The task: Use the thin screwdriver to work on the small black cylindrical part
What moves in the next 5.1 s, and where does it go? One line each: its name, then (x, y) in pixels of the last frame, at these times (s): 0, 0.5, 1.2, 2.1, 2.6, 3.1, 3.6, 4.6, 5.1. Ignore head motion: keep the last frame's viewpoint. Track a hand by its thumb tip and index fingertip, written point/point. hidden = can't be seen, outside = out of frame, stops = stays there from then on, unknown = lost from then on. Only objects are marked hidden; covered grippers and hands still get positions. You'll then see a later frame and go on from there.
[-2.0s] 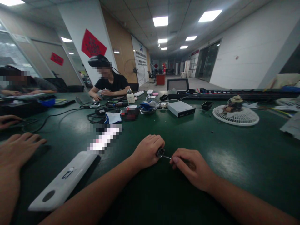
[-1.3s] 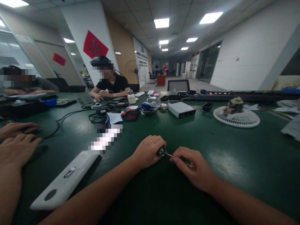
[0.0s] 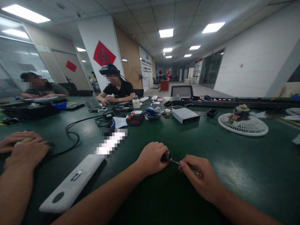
thin screwdriver with amber handle: (186, 167) (193, 155) (187, 164) (188, 155) (191, 153) (182, 162) (187, 157) (187, 157) (187, 163)
small black cylindrical part: (166, 156) (167, 156) (167, 156) (164, 152) (164, 152) (164, 152) (164, 152) (172, 165) (163, 154)
left hand: (169, 161)/(167, 154) (170, 161)/(167, 154) (168, 161)/(170, 154) (165, 157)/(166, 151) (165, 157)/(166, 151) (165, 157)/(165, 152) (166, 157)/(167, 152) (177, 172)/(177, 166) (164, 155)/(163, 152)
right hand: (180, 164)/(182, 173) (185, 153)/(181, 152) (181, 162)/(180, 168) (184, 161)/(183, 158) (188, 159)/(184, 157) (184, 172)/(178, 168) (184, 165)/(183, 164) (180, 166)/(182, 164) (183, 160)/(175, 162)

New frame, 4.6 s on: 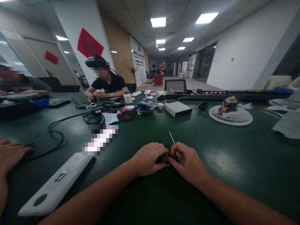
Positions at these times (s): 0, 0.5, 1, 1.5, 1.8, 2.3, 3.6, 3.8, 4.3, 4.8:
thin screwdriver with amber handle: (177, 150) (177, 156) (177, 156) (176, 158) (174, 160) (174, 161) (174, 161) (177, 158) (175, 160) (186, 146)
small black cylindrical part: (163, 159) (155, 149) (156, 151) (156, 151) (155, 151) (155, 152) (155, 151) (156, 151) (156, 151) (156, 146)
left hand: (168, 165)/(168, 159) (156, 149)/(154, 147) (156, 151)/(156, 147) (156, 151)/(155, 147) (156, 151)/(155, 148) (156, 151)/(156, 148) (155, 150)/(156, 148) (156, 151)/(155, 147) (155, 151)/(157, 148) (153, 147)/(158, 144)
right hand: (171, 158)/(172, 157) (173, 153)/(166, 155) (171, 155)/(165, 157) (171, 155)/(165, 158) (169, 160)/(162, 163) (168, 160)/(161, 162) (169, 160)/(165, 165) (172, 155)/(167, 160) (169, 159)/(163, 164) (179, 143)/(174, 145)

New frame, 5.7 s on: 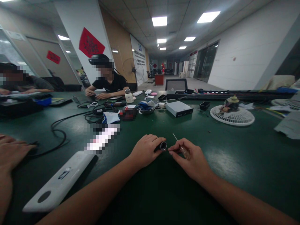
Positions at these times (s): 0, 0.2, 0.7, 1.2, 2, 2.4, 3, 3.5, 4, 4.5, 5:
thin screwdriver with amber handle: (181, 147) (183, 149) (187, 146) (186, 148) (185, 146) (184, 146) (179, 156) (178, 157) (177, 158) (178, 157) (179, 156)
small black cylindrical part: (162, 146) (162, 147) (163, 150) (163, 150) (165, 152) (164, 152) (157, 148) stops
left hand: (163, 150)/(166, 142) (164, 151)/(166, 142) (164, 154)/(168, 146) (165, 156)/(169, 147) (167, 158)/(168, 151) (167, 156)/(167, 150) (159, 148)/(157, 146) (159, 148)/(157, 145) (159, 149)/(157, 146) (161, 149)/(157, 146) (162, 152)/(158, 147)
right hand: (173, 153)/(174, 151) (174, 154)/(177, 152) (174, 150)/(182, 148) (174, 153)/(181, 150) (173, 155)/(181, 149) (173, 149)/(179, 148) (173, 156)/(171, 157) (172, 157)/(170, 158) (171, 158)/(169, 160) (172, 156)/(171, 158) (172, 156)/(171, 158)

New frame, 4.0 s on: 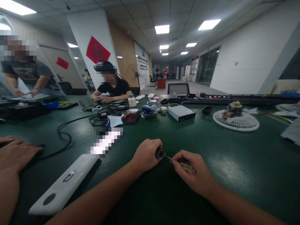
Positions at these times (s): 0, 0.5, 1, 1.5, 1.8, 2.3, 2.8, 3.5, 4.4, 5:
thin screwdriver with amber handle: (180, 163) (181, 162) (182, 161) (181, 165) (181, 165) (182, 162) (181, 162) (185, 148) (184, 152) (183, 152)
small black cylindrical part: (160, 154) (160, 154) (160, 155) (161, 155) (161, 155) (162, 154) (161, 154) (160, 149) (163, 152) (167, 160)
tiny dark round insert: hidden hidden hidden hidden hidden hidden hidden (179, 149) (174, 155) (173, 158)
left hand: (161, 153)/(160, 151) (164, 154)/(160, 151) (165, 156)/(161, 151) (167, 157)/(162, 152) (165, 156)/(162, 152) (166, 157)/(163, 153) (165, 157)/(163, 154) (159, 151)/(164, 143) (167, 158)/(166, 150) (172, 169)/(173, 158)
right hand: (174, 163)/(172, 165) (175, 162)/(174, 164) (175, 161)/(174, 163) (174, 161)/(174, 167) (174, 161)/(174, 167) (174, 160)/(174, 165) (174, 159)/(174, 165) (180, 152)/(178, 149) (178, 157)/(177, 156) (176, 160)/(177, 158)

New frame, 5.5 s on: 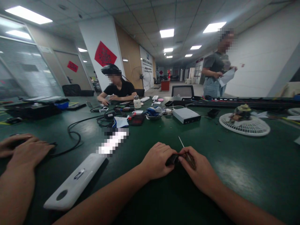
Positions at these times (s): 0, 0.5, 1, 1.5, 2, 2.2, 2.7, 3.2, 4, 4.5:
thin screwdriver with amber handle: (187, 154) (185, 162) (182, 163) (184, 163) (184, 165) (183, 166) (184, 169) (186, 168) (184, 169) (187, 166)
small black cylindrical part: (172, 160) (164, 154) (164, 155) (165, 156) (165, 157) (165, 157) (166, 158) stops
left hand: (174, 165)/(177, 156) (166, 155)/(165, 152) (166, 154)/(165, 151) (165, 156)/(166, 153) (165, 158)/(166, 153) (166, 159)/(167, 154) (170, 157)/(167, 153) (169, 157)/(170, 152) (169, 157)/(168, 154) (171, 159)/(168, 156)
right hand: (181, 158)/(180, 157) (185, 161)/(177, 164) (180, 161)/(174, 165) (181, 160)/(176, 166) (181, 163)/(177, 169) (180, 166)/(175, 171) (180, 169)/(177, 174) (182, 166)/(180, 174) (180, 168)/(178, 175) (183, 162)/(181, 172)

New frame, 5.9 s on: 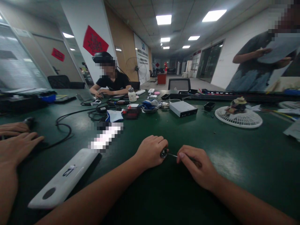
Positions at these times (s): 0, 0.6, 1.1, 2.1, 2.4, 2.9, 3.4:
thin screwdriver with amber handle: (185, 159) (192, 150) (187, 143) (185, 148) (187, 146) (186, 151) (182, 159)
small black cylindrical part: (164, 153) (163, 148) (161, 145) (169, 154) (170, 157) (163, 148) (162, 150)
left hand: (166, 151)/(165, 149) (159, 149)/(164, 144) (163, 146)/(161, 141) (175, 160)/(172, 151) (176, 162)/(173, 153) (168, 150)/(164, 145) (165, 149)/(162, 146)
right hand: (180, 156)/(179, 166) (187, 147)/(186, 155) (185, 148)/(182, 149) (179, 156)/(182, 158) (176, 154)/(182, 154) (183, 149)/(174, 146) (176, 157)/(170, 160)

